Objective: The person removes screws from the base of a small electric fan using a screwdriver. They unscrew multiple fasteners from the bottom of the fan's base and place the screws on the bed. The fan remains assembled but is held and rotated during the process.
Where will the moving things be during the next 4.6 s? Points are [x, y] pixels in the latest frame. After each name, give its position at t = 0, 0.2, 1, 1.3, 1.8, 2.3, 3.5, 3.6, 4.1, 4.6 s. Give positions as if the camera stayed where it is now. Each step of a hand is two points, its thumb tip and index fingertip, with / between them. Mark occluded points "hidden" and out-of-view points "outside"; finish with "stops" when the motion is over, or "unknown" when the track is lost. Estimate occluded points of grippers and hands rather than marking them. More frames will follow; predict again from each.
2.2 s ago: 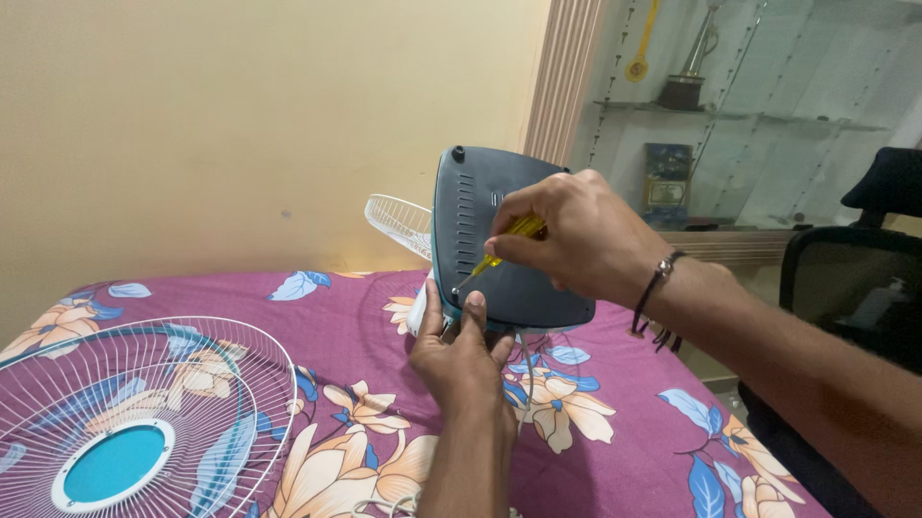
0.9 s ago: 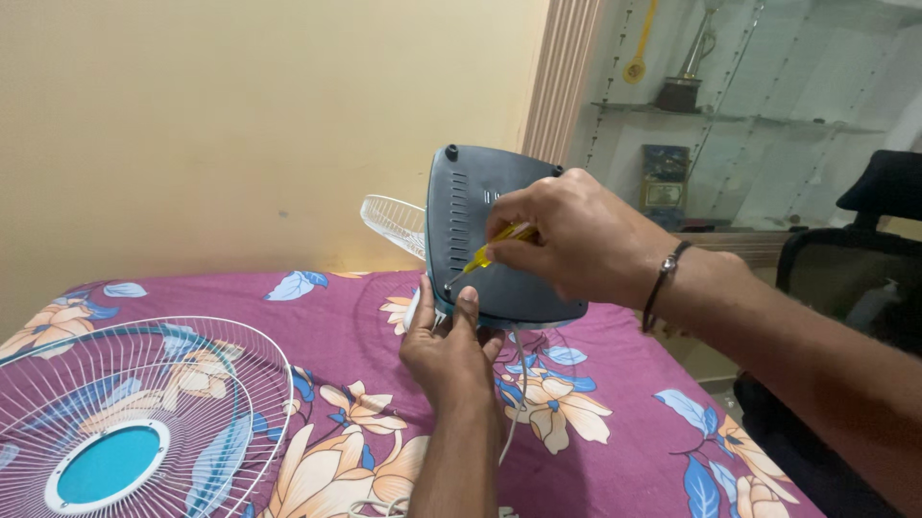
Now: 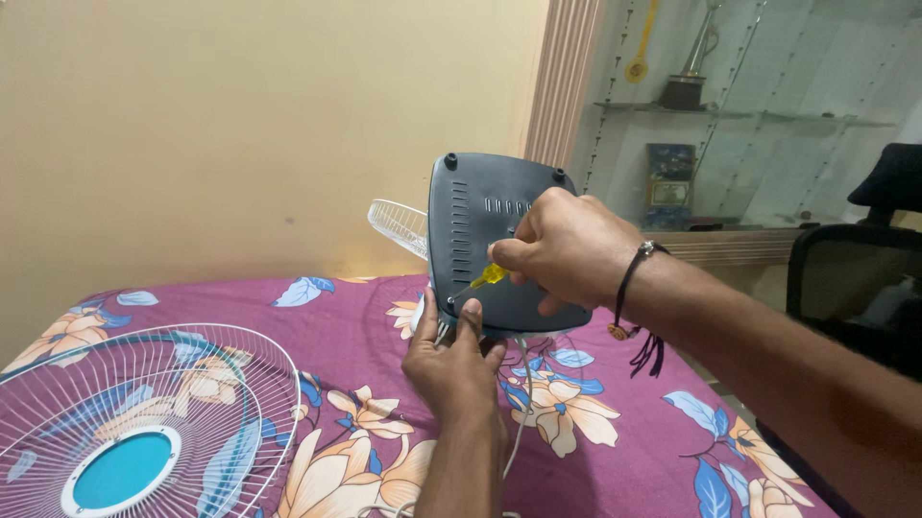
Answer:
right hand: [485, 253]/[523, 283] [492, 248]/[524, 285] [501, 263]/[498, 253] [496, 258]/[498, 254] [489, 249]/[518, 282] [502, 269]/[521, 262] [514, 276]/[520, 261] [504, 271]/[505, 256] [494, 274]/[524, 280] [489, 282]/[514, 293]

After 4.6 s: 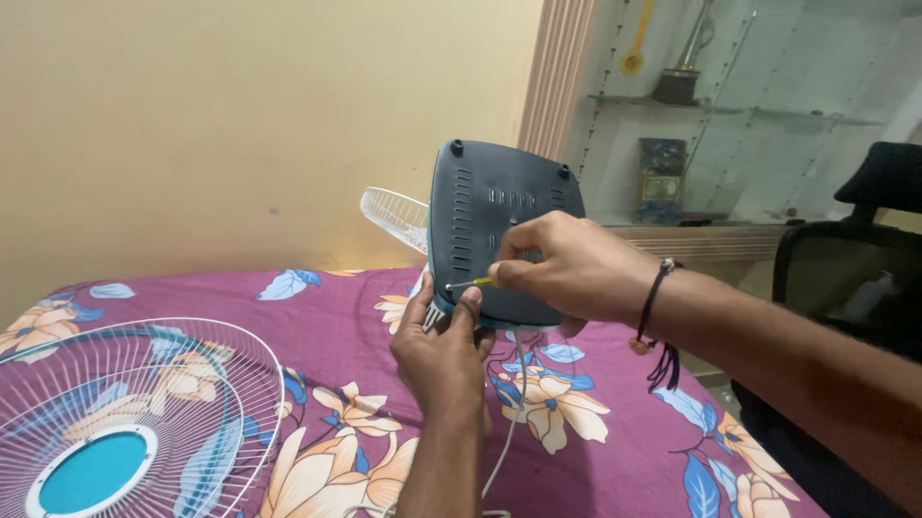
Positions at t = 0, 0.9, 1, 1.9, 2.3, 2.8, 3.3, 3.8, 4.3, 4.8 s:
yellow screwdriver: [493, 281] [481, 279] [485, 281] [500, 291] [491, 287] [479, 292] [498, 302] [511, 267] [510, 271] [508, 277]
left hand: [476, 291]/[441, 271] [475, 288]/[440, 266] [478, 298]/[438, 279] [474, 298]/[437, 277] [479, 293]/[439, 280] [475, 304]/[436, 288] [465, 291]/[434, 271] [456, 287]/[427, 272] stops
right hand: [486, 271]/[511, 283] [482, 272]/[510, 275] [487, 278]/[512, 285] [481, 303]/[511, 297] [493, 296]/[504, 293] [471, 284]/[497, 301] [491, 280]/[495, 315] [520, 282]/[497, 260] [516, 285]/[486, 262] [513, 293]/[485, 268]

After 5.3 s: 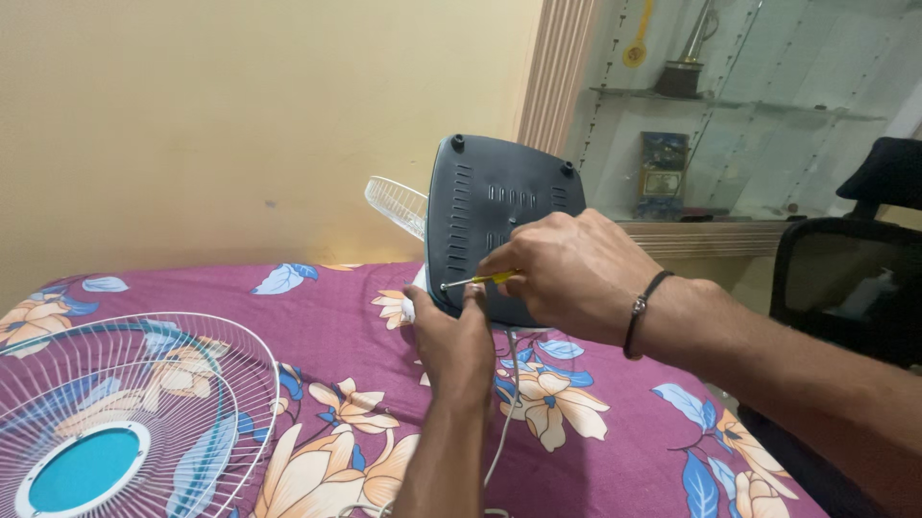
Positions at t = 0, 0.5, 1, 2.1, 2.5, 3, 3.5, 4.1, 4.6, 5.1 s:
table fan with black base: [500, 230] [500, 229] [500, 235] [511, 236] [502, 223] [499, 220] [499, 219] [499, 220] [518, 224] [534, 227]
yellow screwdriver: [498, 278] [476, 280] [469, 285] [502, 297] [510, 278] [498, 274] [495, 276] [489, 266] [484, 267] [519, 279]
left hand: [474, 284]/[402, 286] [485, 278]/[438, 256] [478, 281]/[433, 266] [494, 282]/[431, 268] [483, 263]/[422, 254] [482, 262]/[427, 254] [484, 259]/[427, 250] [483, 267]/[424, 252] [492, 269]/[439, 261] [499, 289]/[446, 260]
right hand: [498, 293]/[480, 277] [497, 281]/[480, 283] [472, 282]/[471, 292] [514, 293]/[512, 299] [507, 289]/[500, 269] [502, 279]/[484, 265] [503, 282]/[485, 268] [492, 268]/[475, 261] [502, 270]/[499, 269] [517, 261]/[511, 290]

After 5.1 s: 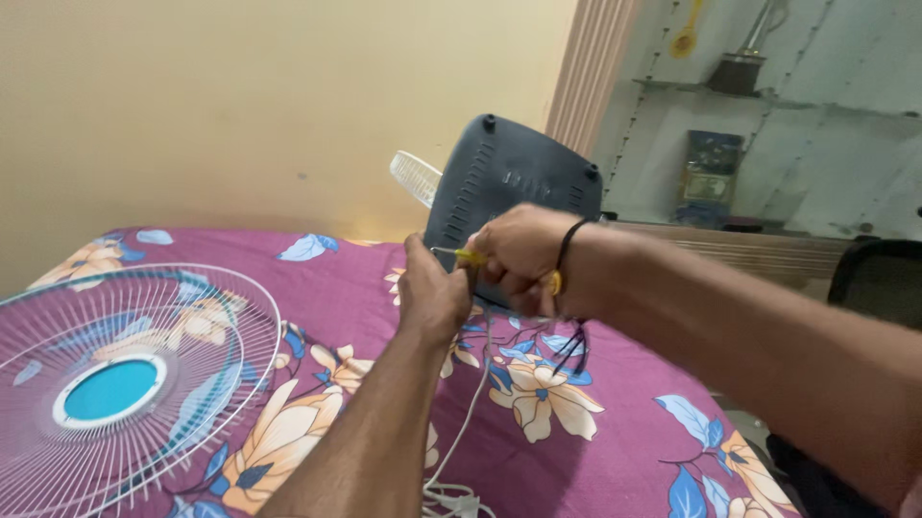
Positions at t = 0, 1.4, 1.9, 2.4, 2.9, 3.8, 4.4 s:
table fan with black base: [507, 210] [496, 222] [480, 222] [474, 204] [466, 200] [480, 203] [455, 193]
yellow screwdriver: [468, 256] [431, 263] [426, 265] [420, 246] [476, 245] [542, 250] [489, 259]
left hand: [465, 267]/[421, 236] [408, 253]/[437, 277] [440, 272]/[407, 261] [446, 252]/[405, 249] [443, 234]/[439, 244] [456, 231]/[411, 216] [425, 219]/[378, 201]
right hand: [468, 238]/[460, 265] [447, 257]/[443, 266] [427, 254]/[432, 273] [425, 241]/[428, 245] [467, 252]/[466, 244] [553, 262]/[541, 242] [496, 275]/[492, 252]

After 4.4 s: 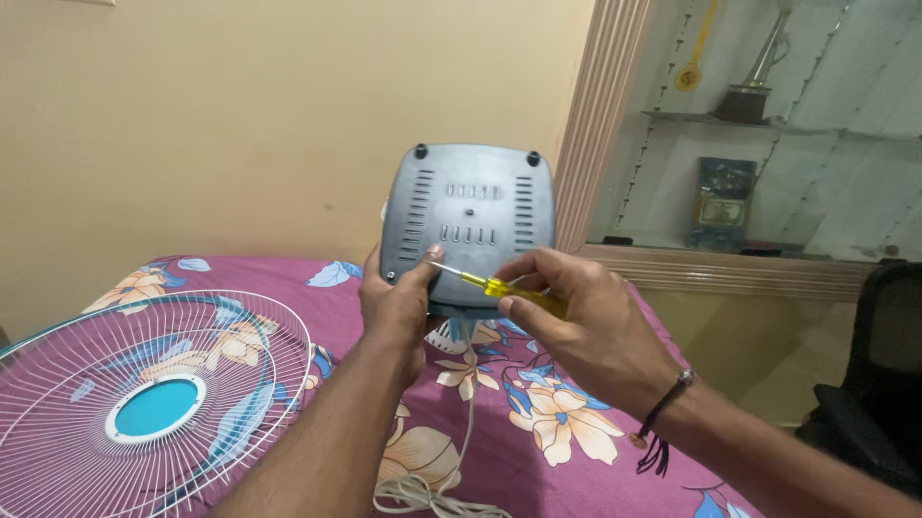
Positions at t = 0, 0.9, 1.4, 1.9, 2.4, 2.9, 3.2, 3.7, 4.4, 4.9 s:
table fan with black base: [468, 227] [470, 243] [469, 241] [472, 246] [479, 258] [487, 256] [481, 251] [446, 225] [487, 263] [507, 293]
yellow screwdriver: [497, 288] [456, 273] [440, 276] [411, 274] [414, 281] [433, 301] [457, 301] [571, 279] [611, 326] [624, 362]
left hand: [440, 252]/[399, 236] [451, 273]/[406, 246] [450, 276]/[403, 248] [451, 280]/[421, 277] [455, 291]/[426, 285] [461, 289]/[426, 285] [463, 280]/[426, 284] [373, 230]/[415, 244] [429, 213]/[432, 247] [468, 254]/[482, 282]
right hand: [504, 303]/[500, 281] [471, 283]/[455, 262] [454, 287]/[438, 267] [427, 271]/[412, 262] [429, 269]/[434, 278] [441, 289]/[452, 301] [461, 288]/[469, 324] [569, 289]/[561, 295] [561, 319]/[548, 331] [572, 363]/[555, 372]

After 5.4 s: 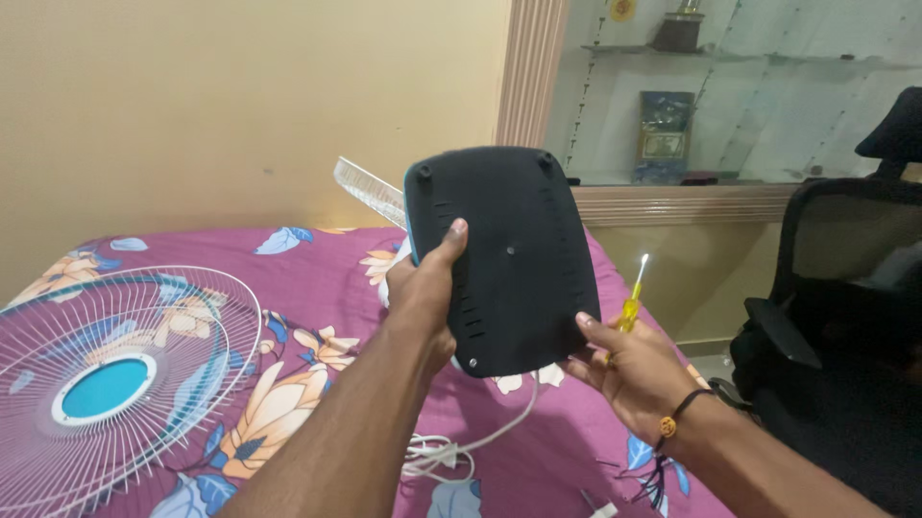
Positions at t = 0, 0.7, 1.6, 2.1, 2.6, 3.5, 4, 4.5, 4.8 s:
table fan with black base: [501, 259] [465, 267] [447, 246] [428, 220] [449, 205] [450, 200] [454, 195] stops
yellow screwdriver: [630, 308] [636, 300] [602, 252] [586, 220] [612, 208] [596, 240] [615, 253] [603, 244] [605, 245]
left hand: [461, 224]/[470, 234] [414, 282]/[418, 331] [502, 333]/[456, 206] [479, 289]/[493, 303] [484, 233]/[480, 243] [496, 242]/[475, 239] [475, 234]/[480, 231] [483, 230]/[482, 227] [485, 229]/[483, 228]
right hand: [578, 313]/[582, 328] [585, 294]/[559, 304] [551, 258]/[554, 267] [536, 223]/[546, 236] [581, 213]/[572, 232] [611, 244]/[601, 240] [631, 256]/[619, 244] [621, 249]/[613, 232] [624, 252]/[613, 237]

